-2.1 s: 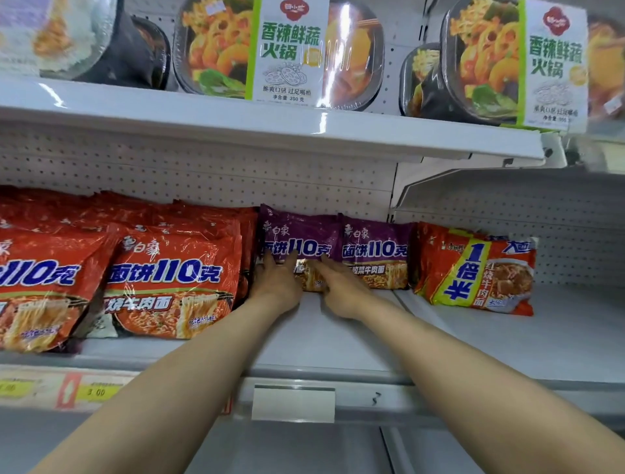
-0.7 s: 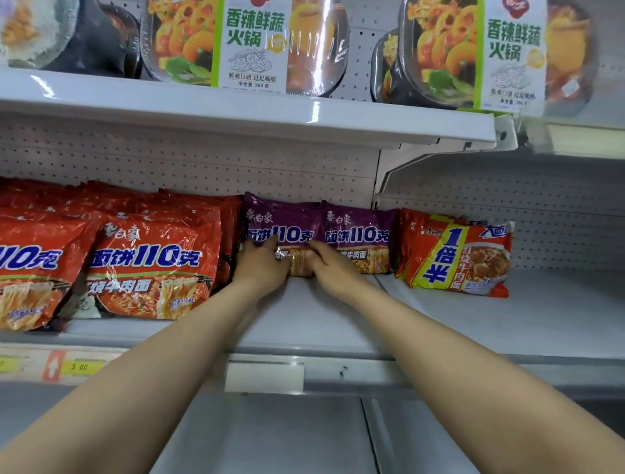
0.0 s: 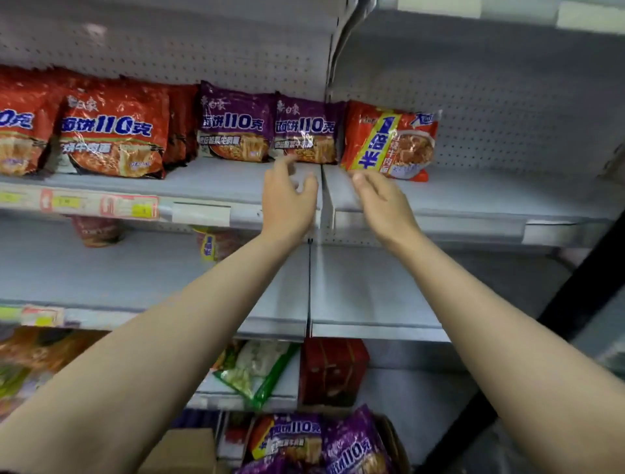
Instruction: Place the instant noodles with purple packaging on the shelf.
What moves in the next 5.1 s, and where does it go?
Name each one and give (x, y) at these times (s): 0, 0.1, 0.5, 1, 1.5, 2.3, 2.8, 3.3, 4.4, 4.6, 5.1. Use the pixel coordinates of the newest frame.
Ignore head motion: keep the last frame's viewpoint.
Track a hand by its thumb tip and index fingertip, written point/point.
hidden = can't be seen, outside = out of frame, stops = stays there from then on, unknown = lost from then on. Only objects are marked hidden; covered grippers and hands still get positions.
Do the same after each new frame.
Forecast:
purple instant noodle packet: (293, 437) (293, 437) (293, 437) (293, 437) (300, 434) (308, 440) (322, 439) (321, 394) (329, 302) (324, 289) (295, 232)
left hand: (311, 175)/(295, 158) (322, 196)/(307, 178) (323, 349)/(313, 334) (276, 427)/(268, 425) (282, 434)/(275, 432) (298, 428)/(292, 436) (299, 424)/(292, 435) (287, 382)/(288, 392) (257, 283)/(263, 291) (241, 272)/(242, 280) (201, 209)/(214, 226)
right hand: (358, 173)/(346, 174) (370, 197)/(361, 190) (377, 346)/(369, 344) (344, 427)/(338, 445) (329, 437)/(324, 448) (322, 440)/(327, 458) (346, 434)/(346, 451) (348, 380)/(350, 382) (383, 282)/(367, 290) (381, 273)/(365, 282) (358, 209)/(342, 224)

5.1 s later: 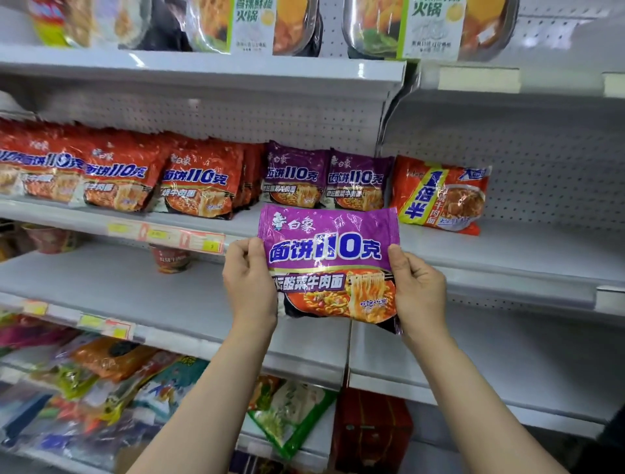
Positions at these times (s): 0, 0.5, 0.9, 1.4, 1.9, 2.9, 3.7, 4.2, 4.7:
purple instant noodle packet: (329, 262) (314, 211) (312, 179) (298, 174) (293, 180) (285, 177) stops
left hand: (253, 237)/(262, 252) (253, 179)/(257, 186) (258, 155)/(260, 156) (286, 179)/(280, 169) (287, 190)/(280, 180) (328, 191)/(315, 185) (392, 417)/(376, 415) outside outside
right hand: (390, 246)/(375, 259) (336, 214)/(344, 205) (328, 184)/(332, 181) (308, 176)/(316, 174) (304, 187)/(324, 181) (354, 191)/(365, 189) (436, 429)/(440, 433) outside outside

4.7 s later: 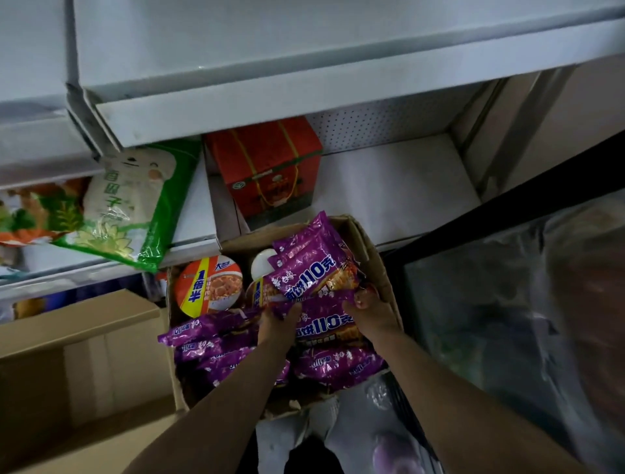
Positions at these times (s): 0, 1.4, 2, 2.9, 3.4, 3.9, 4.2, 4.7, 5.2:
purple instant noodle packet: (325, 322) (307, 269) hidden hidden hidden hidden hidden hidden hidden
left hand: (301, 303)/(283, 303) (247, 263)/(229, 269) unknown
right hand: (338, 300)/(345, 300) (372, 241)/(372, 252) unknown

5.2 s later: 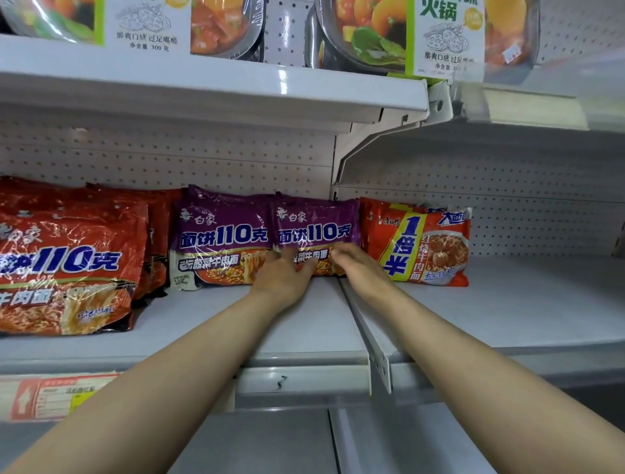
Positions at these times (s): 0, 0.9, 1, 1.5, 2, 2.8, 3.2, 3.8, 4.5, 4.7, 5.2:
left hand: (316, 255)/(297, 244) (295, 242)/(279, 241) (291, 239)/(276, 237) (234, 251)/(224, 247) (227, 248)/(207, 241) (288, 252)/(273, 256) (379, 336)/(367, 325) outside outside outside outside
right hand: (333, 247)/(330, 244) (335, 254)/(330, 253) (335, 253)/(331, 252) (284, 256)/(281, 238) (236, 255)/(238, 251) (323, 261)/(317, 266) (453, 343)/(435, 335) outside outside outside outside

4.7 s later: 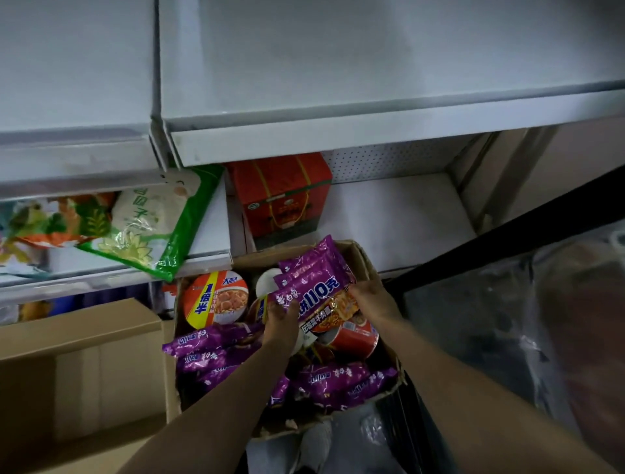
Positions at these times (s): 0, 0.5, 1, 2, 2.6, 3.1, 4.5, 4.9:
left hand: (295, 302)/(290, 306) (293, 287)/(294, 297) (296, 291)/(297, 300) (187, 237)/(206, 249) unknown
right hand: (351, 286)/(347, 298) (331, 285)/(338, 283) (327, 301)/(335, 296) (382, 204)/(349, 234) unknown

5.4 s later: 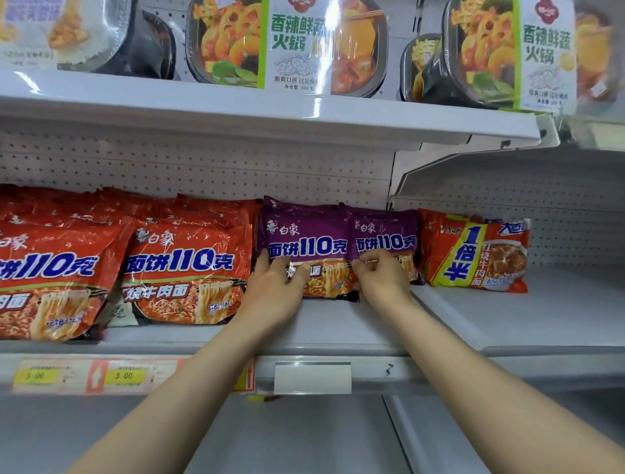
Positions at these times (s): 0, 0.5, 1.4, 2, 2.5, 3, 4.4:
purple instant noodle packet: (309, 252) (306, 251) (375, 273) hidden hidden hidden hidden
left hand: (304, 260)/(288, 251) (310, 262)/(292, 264) (471, 343)/(441, 328) outside outside outside outside
right hand: (352, 257)/(357, 258) (328, 267)/(334, 269) (506, 343)/(495, 339) outside outside outside outside

